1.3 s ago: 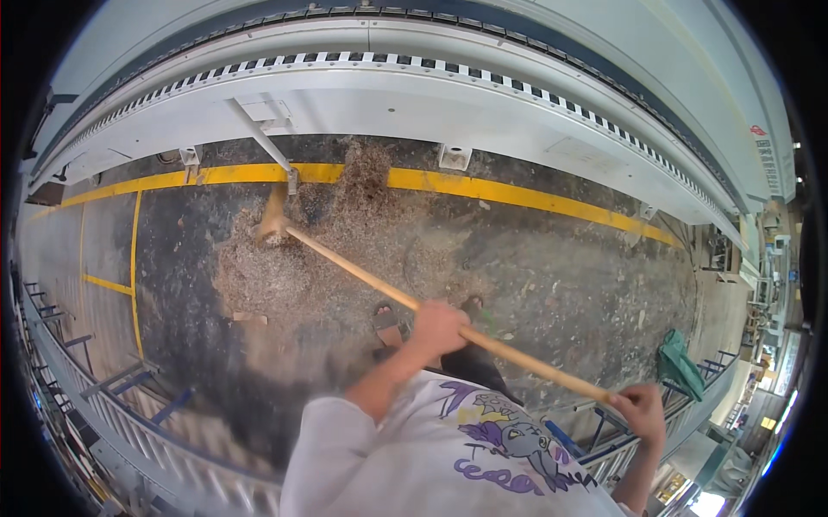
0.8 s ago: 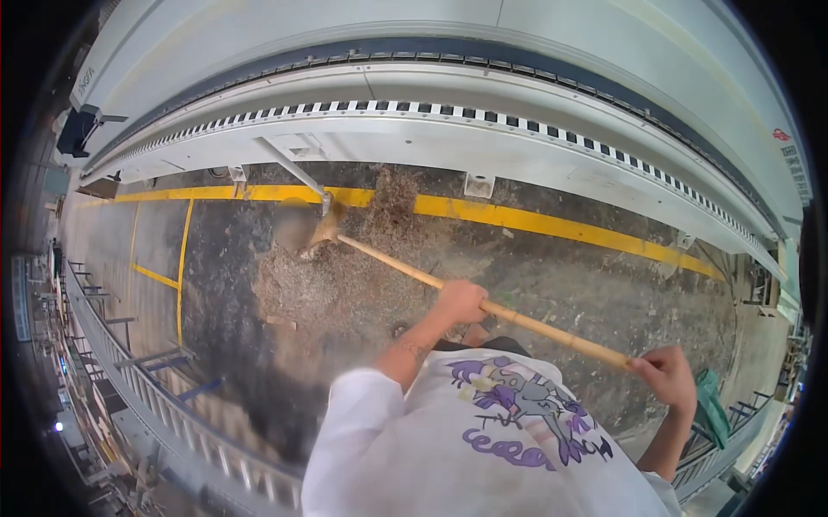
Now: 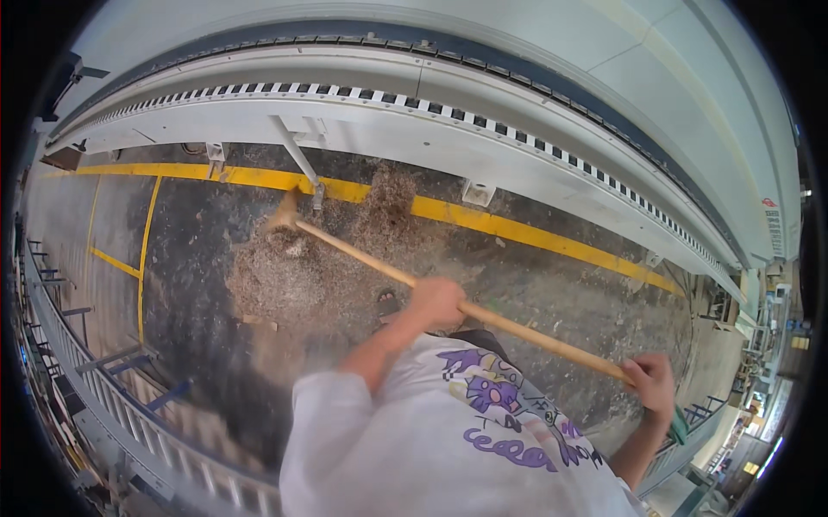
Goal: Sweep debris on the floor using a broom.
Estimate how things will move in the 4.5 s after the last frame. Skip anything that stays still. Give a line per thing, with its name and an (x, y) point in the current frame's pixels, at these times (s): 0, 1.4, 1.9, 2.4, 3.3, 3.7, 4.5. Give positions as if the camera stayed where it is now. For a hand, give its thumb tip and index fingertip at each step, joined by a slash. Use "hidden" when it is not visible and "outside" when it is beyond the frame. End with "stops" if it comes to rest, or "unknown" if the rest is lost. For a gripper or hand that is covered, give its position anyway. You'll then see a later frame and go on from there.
broom with bamboo handle: (414, 282) (417, 242) (405, 312) (362, 316) (338, 316) (437, 314) (431, 263)
left hand: (456, 312)/(453, 305) (452, 284)/(452, 278) (445, 353)/(443, 349) (415, 358)/(408, 352) (383, 314)/(357, 312) (466, 331)/(464, 329) (446, 264)/(440, 261)
right hand: (628, 361)/(625, 372) (569, 403)/(568, 393) (574, 476)/(573, 461) (632, 461)/(622, 444) outside/(483, 499) unknown

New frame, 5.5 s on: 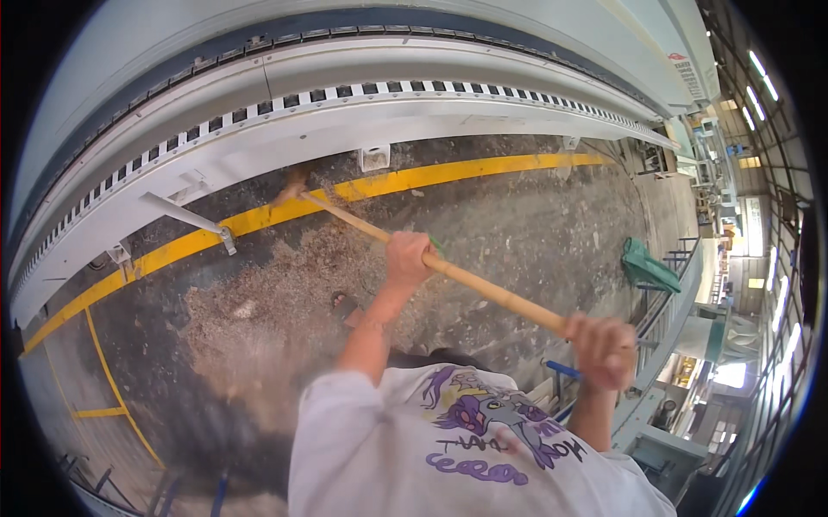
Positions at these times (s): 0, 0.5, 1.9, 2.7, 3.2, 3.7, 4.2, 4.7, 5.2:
broom with bamboo handle: (427, 260) (477, 317) (554, 284) (532, 194) (569, 269) (595, 367) (575, 381) (576, 311) (607, 364)
left hand: (433, 248)/(427, 253) (464, 312)/(462, 306) (568, 309)/(566, 307) (474, 199)/(470, 203) (567, 275)/(565, 274) (597, 321)/(583, 325) (556, 339)/(548, 350) (585, 294)/(580, 296) (561, 343)/(559, 354)
right hand: (616, 359)/(610, 366) (600, 415)/(591, 420) (734, 398)/(722, 408) (653, 235)/(645, 241) unknown

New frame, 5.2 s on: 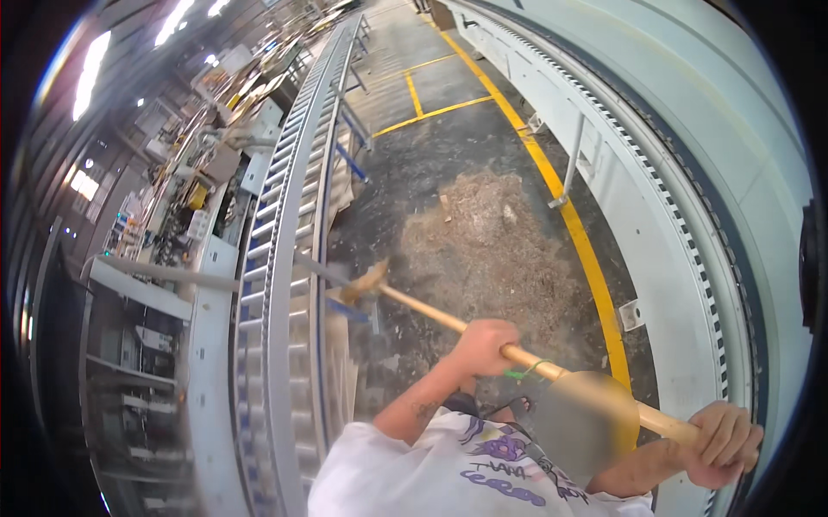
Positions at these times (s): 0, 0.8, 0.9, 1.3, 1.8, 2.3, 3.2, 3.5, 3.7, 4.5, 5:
broom with bamboo handle: (512, 352) (577, 300) (582, 293) (599, 265) (537, 359) (527, 255) (469, 189) (427, 195) (430, 183) (387, 175) (300, 151)
left hand: (518, 356)/(509, 347) (591, 330)/(582, 325) (603, 317)/(595, 311) (616, 280)/(605, 274) (520, 376)/(507, 372) (550, 259)/(542, 257) (505, 207)/(502, 203) (451, 235)/(446, 236) (460, 212)/(458, 211) (414, 199)/(416, 198) (329, 143)/(326, 150)
right hand: (730, 469)/(728, 463) (709, 185)/(715, 209) (727, 171)/(734, 198) (771, 147)/(779, 176) (600, 292)/(609, 307) (693, 200)/(680, 233) (530, 32)/(554, 56) (431, 90)/(444, 104) (444, 67)/(455, 80) (401, 82)/(404, 91) (407, 68)/(406, 71)

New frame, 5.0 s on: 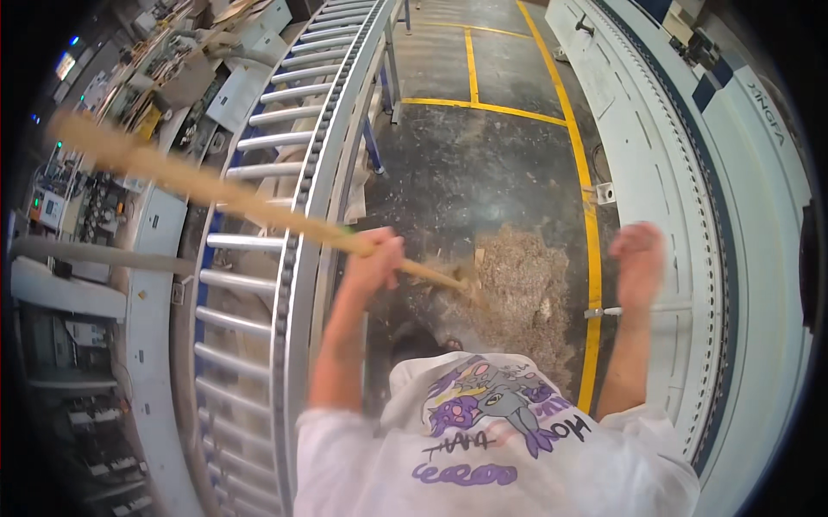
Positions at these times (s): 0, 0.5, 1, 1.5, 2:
broom with bamboo handle: (323, 233) (363, 67) (356, 57) (354, 35) outside
left hand: (398, 239)/(387, 260) (372, 54)/(365, 79) (369, 51)/(374, 66) (368, 36)/(375, 49) outside
right hand: (654, 245)/(637, 224) (538, 302)/(533, 311) (527, 281)/(530, 291) (574, 87)/(573, 93) (531, 91)/(534, 99)

